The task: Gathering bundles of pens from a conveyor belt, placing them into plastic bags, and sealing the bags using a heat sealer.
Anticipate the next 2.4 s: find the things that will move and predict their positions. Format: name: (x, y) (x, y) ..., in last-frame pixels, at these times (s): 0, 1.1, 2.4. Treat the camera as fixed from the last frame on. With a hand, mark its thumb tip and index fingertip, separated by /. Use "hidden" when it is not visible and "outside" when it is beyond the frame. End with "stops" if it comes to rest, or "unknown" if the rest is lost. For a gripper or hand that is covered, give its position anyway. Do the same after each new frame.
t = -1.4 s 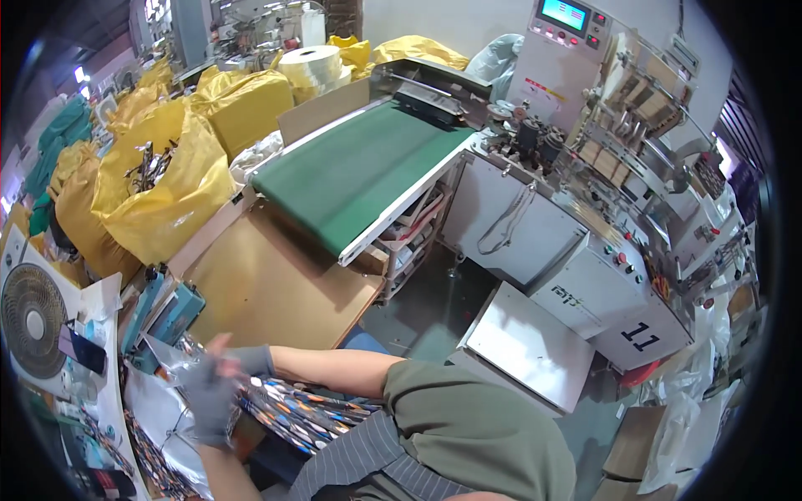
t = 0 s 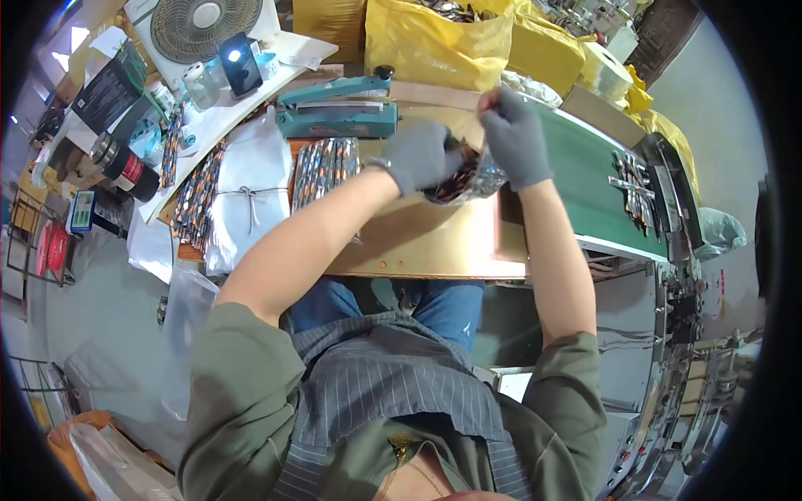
clear plastic bag of patterned pens: (469, 179) (380, 175) (338, 173)
left hand: (457, 140)/(437, 141) (410, 119)/(405, 103) (325, 161)/(311, 170)
right hand: (492, 113)/(492, 112) (430, 127)/(440, 126) (380, 93)/(397, 89)

